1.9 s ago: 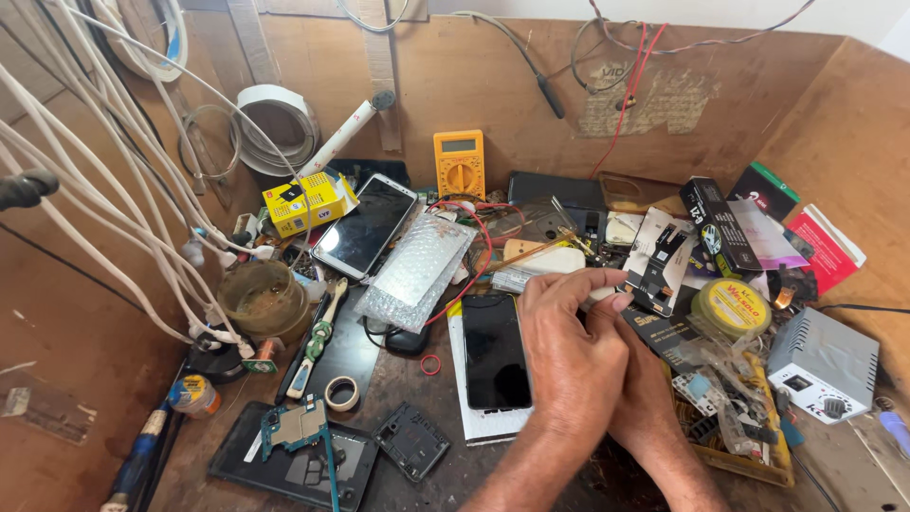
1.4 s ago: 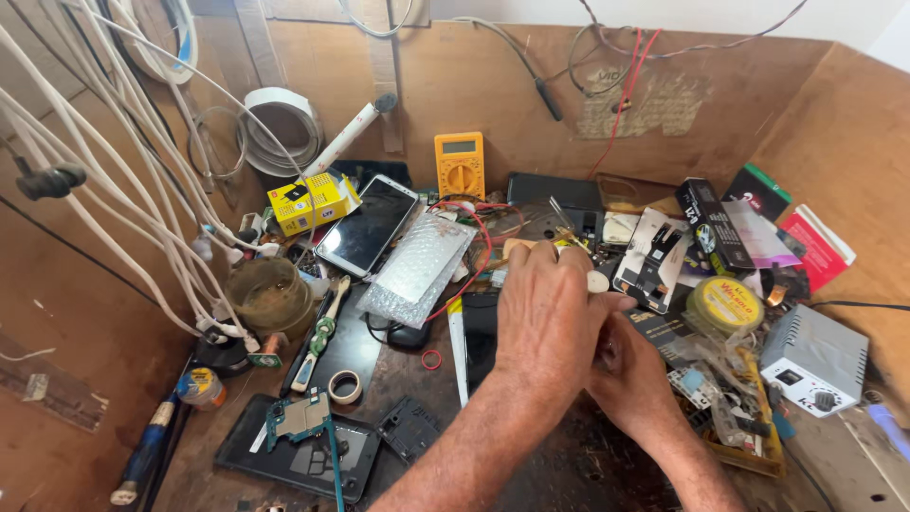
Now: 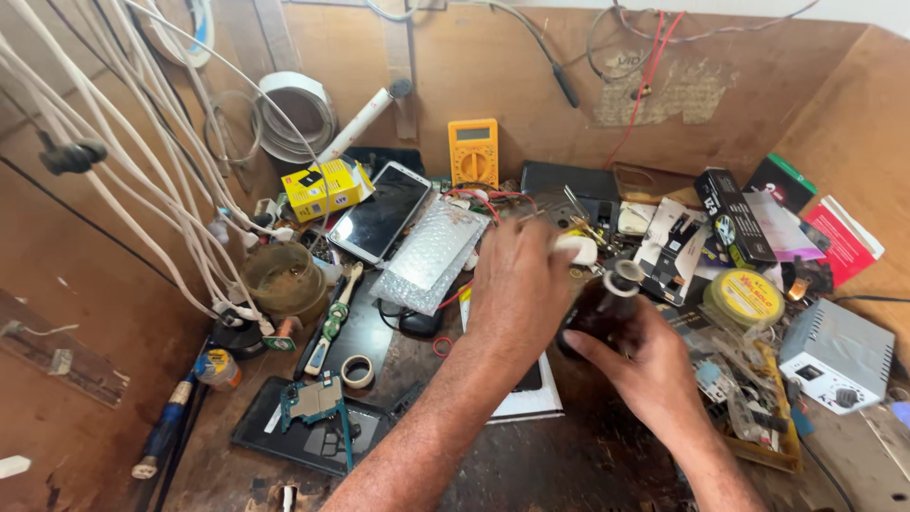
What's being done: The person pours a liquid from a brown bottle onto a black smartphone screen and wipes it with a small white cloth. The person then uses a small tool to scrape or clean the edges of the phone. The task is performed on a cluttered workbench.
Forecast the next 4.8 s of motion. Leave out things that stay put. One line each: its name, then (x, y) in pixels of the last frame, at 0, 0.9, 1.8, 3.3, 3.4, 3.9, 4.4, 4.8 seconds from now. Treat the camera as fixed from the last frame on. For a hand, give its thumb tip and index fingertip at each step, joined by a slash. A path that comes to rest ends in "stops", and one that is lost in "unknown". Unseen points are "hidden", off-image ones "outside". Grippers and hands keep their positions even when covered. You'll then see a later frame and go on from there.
brown bottle: (599, 310) (628, 318) (616, 317) (614, 323) (618, 324) (562, 309) (549, 304) (537, 298)
white bottle cap: (579, 250) (562, 323) stops
black smartphone: (526, 373) (517, 301) (482, 295) (485, 297) (480, 303) (482, 303) (486, 292) (488, 286)
left hand: (568, 249)/(552, 236) (536, 330)/(473, 285) (460, 248)/(504, 255) (475, 274)/(486, 262) (467, 270)/(491, 260) (428, 270)/(477, 253) (439, 260)/(486, 245) (441, 261)/(490, 243)
right hand: (576, 340)/(603, 313) (597, 345)/(620, 313) (585, 347)/(612, 309) (587, 354)/(611, 312) (589, 354)/(614, 308) (565, 348)/(578, 271) (576, 338)/(542, 256) (577, 325)/(539, 255)

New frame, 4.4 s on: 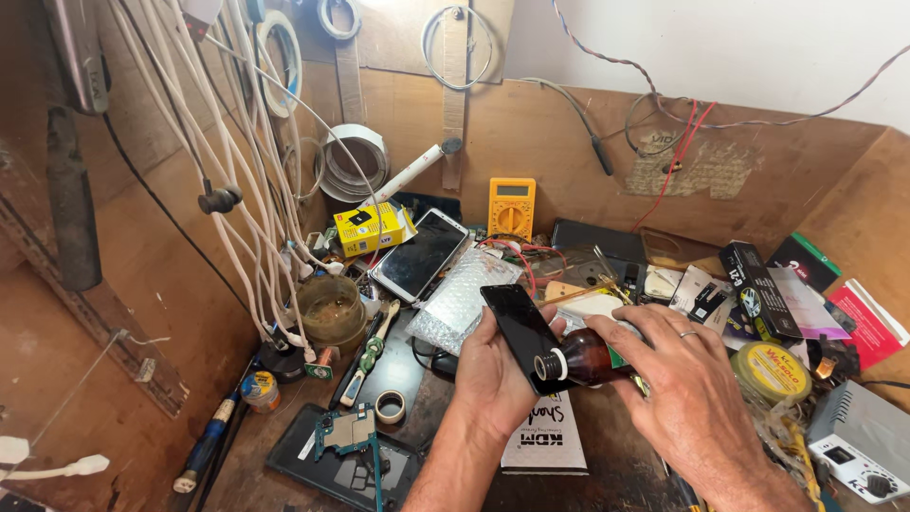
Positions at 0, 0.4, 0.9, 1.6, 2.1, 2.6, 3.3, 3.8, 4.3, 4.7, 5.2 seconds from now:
brown bottle: (594, 356) (583, 348) (577, 346) (572, 349) (575, 352) (575, 355) (576, 355) (587, 340) (617, 328) (630, 335) (626, 338)
black smartphone: (525, 337) (527, 331) (528, 328) (530, 331) (532, 333) (534, 334) (537, 335) (540, 335) (547, 345) (549, 353) (549, 367)
left hand: (484, 302)/(529, 292) (485, 303)/(532, 291) (487, 299)/(529, 281) (489, 304)/(534, 287) (492, 304)/(535, 287) (494, 306)/(539, 291) (496, 308)/(543, 296) (498, 311)/(551, 301) (501, 322)/(550, 307) (505, 330)/(554, 319) (512, 341)/(560, 332)
right hand: (618, 390)/(591, 310) (619, 378)/(589, 309) (619, 373)/(583, 304) (615, 375)/(578, 310) (621, 376)/(582, 308) (620, 381)/(580, 314) (624, 376)/(582, 313) (607, 366)/(595, 303) (607, 365)/(633, 297) (612, 374)/(640, 308) (614, 376)/(638, 312)

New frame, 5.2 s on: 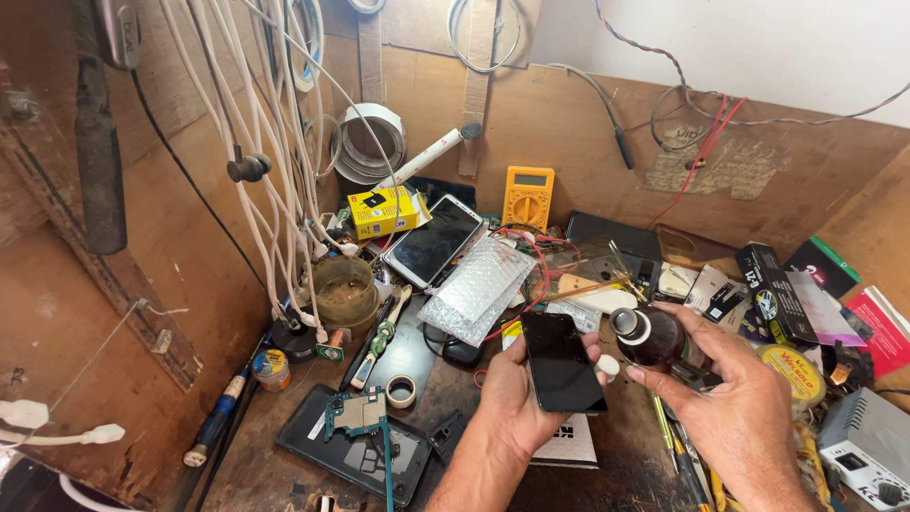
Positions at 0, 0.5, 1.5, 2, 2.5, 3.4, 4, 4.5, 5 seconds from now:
brown bottle: (650, 337) (625, 341) (588, 353) (587, 351) (592, 337) (607, 308) (647, 301) (630, 349) (597, 350)
black smartphone: (563, 363) (568, 375) (570, 386) (569, 385) (570, 386) (578, 393) (561, 374) (540, 332) (524, 304)
left hand: (526, 335)/(576, 327) (540, 342)/(582, 337) (542, 339)/(585, 333) (543, 339)/(585, 337) (543, 341)/(589, 344) (557, 345)/(598, 352) (528, 330)/(582, 332) (493, 298)/(547, 284) (480, 282)/(528, 269)
right hand: (635, 375)/(665, 311) (631, 376)/(642, 305) (622, 380)/(593, 313) (622, 376)/(595, 310) (620, 369)/(603, 303) (636, 337)/(619, 279) (634, 340)/(661, 277) (630, 386)/(646, 313) (622, 383)/(605, 309)

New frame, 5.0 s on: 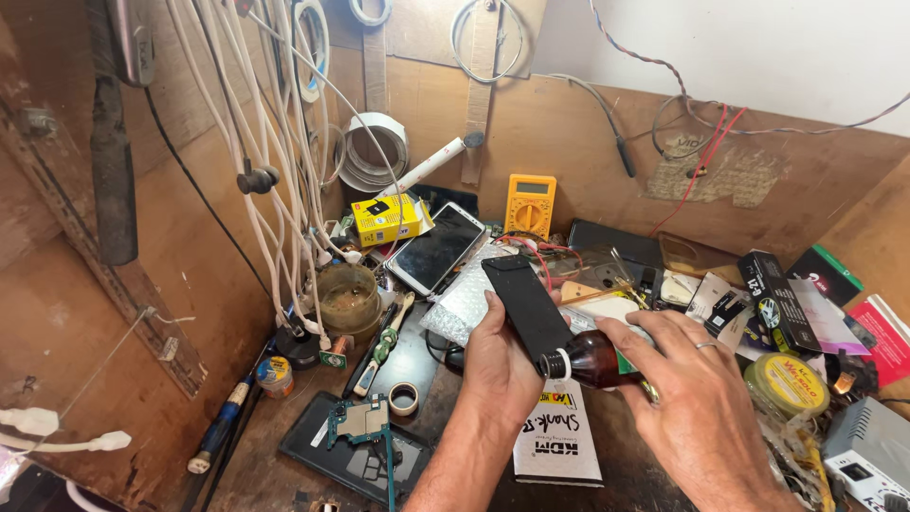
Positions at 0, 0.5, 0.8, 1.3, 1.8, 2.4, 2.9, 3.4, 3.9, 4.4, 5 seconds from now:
brown bottle: (600, 358) (607, 350) (612, 341) (613, 328) (611, 336) (633, 346) (640, 347) (635, 352) (630, 350) (628, 354) (626, 341)
black smartphone: (528, 311) (523, 312) (521, 311) (520, 303) (528, 303) (533, 312) (529, 322) (531, 331) (533, 340) (533, 343) (538, 354)
left hand: (484, 290)/(531, 277) (483, 293)/(520, 277) (480, 292)/(519, 276) (478, 287)/(517, 271) (486, 285)/(522, 269) (489, 293)/(528, 276) (483, 304)/(526, 289) (485, 311)/(524, 296) (484, 322)/(529, 309) (483, 324)/(527, 310) (488, 331)/(526, 319)
right hand: (625, 392)/(608, 317) (626, 382)/(615, 313) (628, 371)/(621, 307) (632, 360)/(621, 298) (628, 366)/(621, 303) (649, 378)/(646, 312) (654, 380)/(651, 316) (651, 385)/(648, 321) (646, 380)/(643, 317) (646, 383)/(641, 321) (634, 377)/(637, 314)

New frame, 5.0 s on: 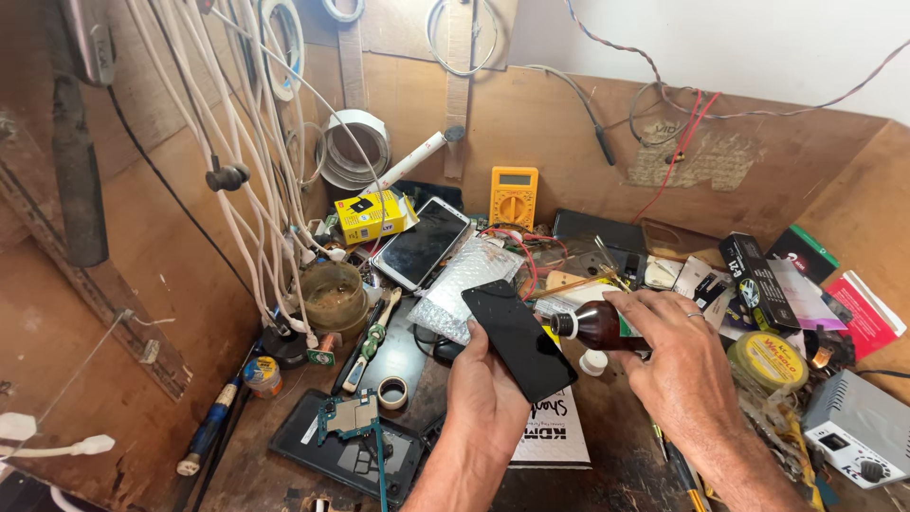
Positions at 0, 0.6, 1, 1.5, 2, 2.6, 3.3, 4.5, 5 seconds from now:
brown bottle: (603, 324) (623, 323) (605, 335) (598, 333) (599, 331) (601, 319) (601, 316) (604, 324) (604, 339)
black smartphone: (519, 341) (513, 353) (520, 360) (528, 365) (534, 371) (544, 382) (550, 387) (545, 386) (533, 370)
left hand: (469, 322)/(507, 308) (463, 335)/(498, 323) (471, 340)/(508, 328) (478, 340)/(516, 330) (484, 344)/(527, 334) (498, 353)/(529, 337) (503, 356)/(541, 346) (502, 357)/(535, 348) (486, 347)/(527, 337)
right hand: (612, 360)/(612, 297) (615, 356)/(631, 296) (613, 370)/(613, 306) (615, 368)/(607, 303) (612, 362)/(609, 299) (608, 353)/(610, 291) (613, 349)/(608, 287) (615, 354)/(614, 293) (618, 371)/(614, 307)

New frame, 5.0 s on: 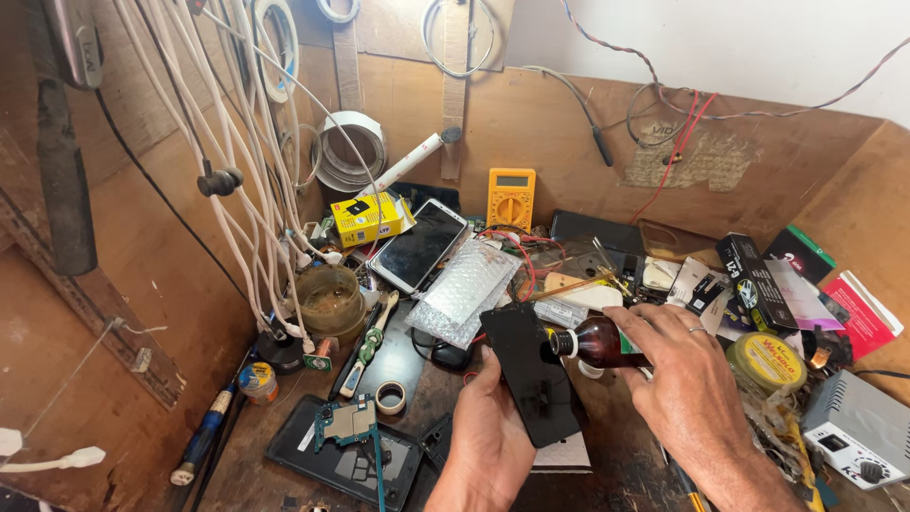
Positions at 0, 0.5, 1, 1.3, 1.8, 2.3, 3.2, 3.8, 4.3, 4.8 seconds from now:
brown bottle: (604, 343) (611, 350) (597, 344) (585, 341) (579, 326) (572, 311) (597, 318) (637, 322) (620, 310) (589, 313)
black smartphone: (533, 374) (518, 361) (511, 365) (509, 366) (528, 384) (537, 392) (542, 394) (563, 395) (563, 401) (561, 411)
left hand: (485, 350)/(527, 340) (470, 338)/(511, 324) (460, 349)/(497, 332) (458, 348)/(496, 331) (475, 359)/(510, 343) (491, 368)/(530, 352) (493, 367)/(537, 351) (508, 364)/(558, 333) (509, 368)/(563, 346) (509, 373)/(557, 351)
right hand: (619, 375)/(614, 311) (623, 382)/(622, 316) (618, 374)/(607, 309) (608, 370)/(595, 306) (602, 353)/(589, 293) (602, 337)/(584, 280) (601, 352)/(609, 292) (629, 360)/(647, 289) (624, 347)/(633, 278) (598, 347)/(601, 276)

